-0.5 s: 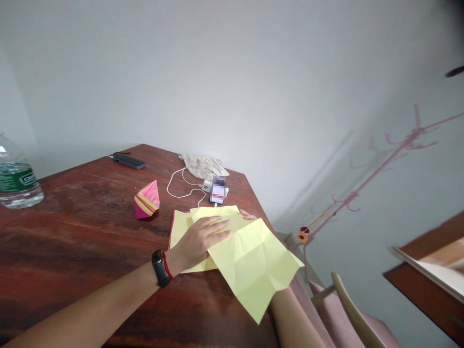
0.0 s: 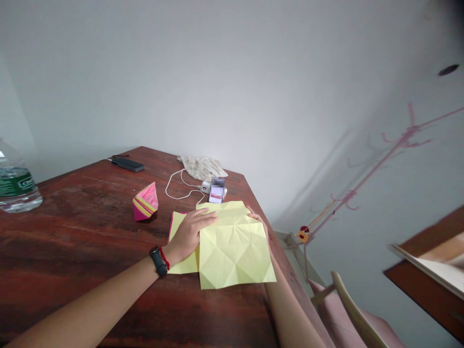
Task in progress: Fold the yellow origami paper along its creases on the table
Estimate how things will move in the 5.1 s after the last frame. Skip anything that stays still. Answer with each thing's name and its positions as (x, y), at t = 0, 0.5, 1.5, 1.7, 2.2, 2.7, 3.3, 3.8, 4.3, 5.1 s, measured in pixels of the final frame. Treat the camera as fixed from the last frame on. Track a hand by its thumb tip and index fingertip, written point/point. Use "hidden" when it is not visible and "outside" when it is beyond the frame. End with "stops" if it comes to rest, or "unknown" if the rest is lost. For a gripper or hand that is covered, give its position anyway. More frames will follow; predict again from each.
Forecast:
yellow creased origami paper: (233, 244) (229, 229) (227, 236) (223, 236) (217, 231) (224, 226) (226, 224) (219, 215) (219, 209) (216, 214)
left hand: (206, 226)/(219, 219) (205, 218)/(211, 205) (215, 221)/(220, 222) (216, 225)/(218, 224) (211, 220)/(212, 215) (205, 219)/(208, 206) (204, 227)/(214, 223) (209, 218)/(209, 220) (208, 214)/(202, 218) (210, 222)/(200, 211)

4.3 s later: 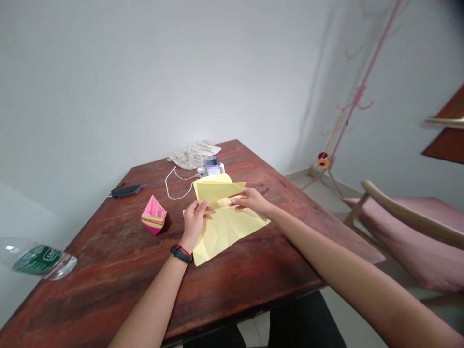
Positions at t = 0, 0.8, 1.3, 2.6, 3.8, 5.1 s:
yellow creased origami paper: (217, 190) (218, 195) (219, 201) (221, 206) (221, 200) (217, 211)
left hand: (207, 201)/(207, 206) (214, 206)/(204, 200) (220, 209)/(219, 206) (217, 208)/(221, 207) (204, 204)/(214, 208) (211, 212)/(196, 193)
right hand: (231, 202)/(228, 197) (231, 200)/(236, 189) (233, 195)/(234, 201) (231, 199)/(236, 206) (235, 195)/(239, 200) unknown

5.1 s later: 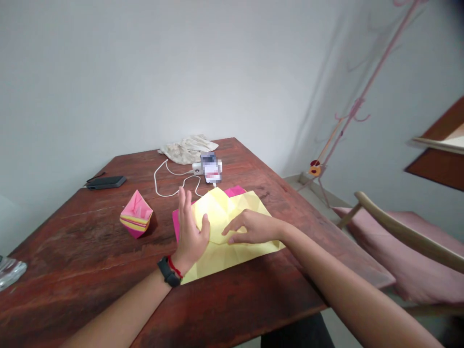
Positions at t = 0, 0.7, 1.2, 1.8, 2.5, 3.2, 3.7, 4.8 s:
left hand: (207, 216)/(191, 192) (218, 231)/(226, 220) (236, 252)/(237, 240) (237, 259)/(231, 237) stops

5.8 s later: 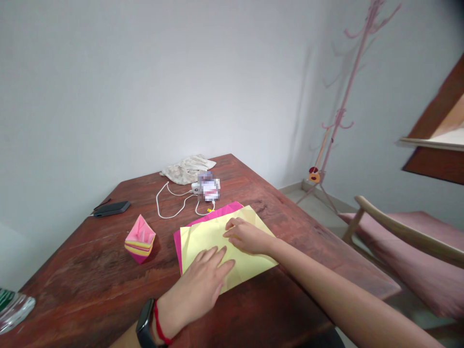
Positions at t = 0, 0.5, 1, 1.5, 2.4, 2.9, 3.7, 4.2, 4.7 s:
left hand: (222, 280)/(236, 268) (201, 256)/(216, 255) (222, 248)/(225, 225) (227, 260)/(224, 238) (226, 270)/(226, 260) (205, 261)/(215, 251) (203, 255)/(214, 243) (205, 260)/(216, 248) (206, 260)/(217, 246)
right hand: (231, 241)/(224, 241) (226, 252)/(222, 239) (228, 251)/(226, 245) (228, 247)/(222, 239) (228, 241)/(222, 241) (224, 257)/(220, 243) (226, 253)/(218, 239) unknown

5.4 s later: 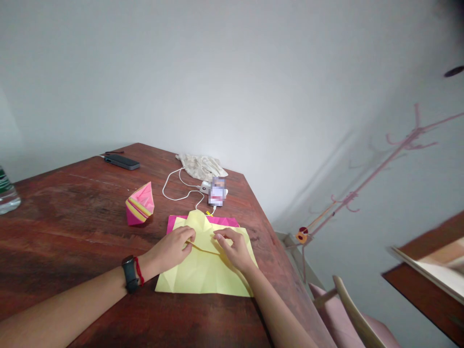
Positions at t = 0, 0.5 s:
left hand: (187, 245)/(193, 246) (190, 236)/(188, 237)
right hand: (217, 235)/(213, 237) (223, 232)/(222, 219)

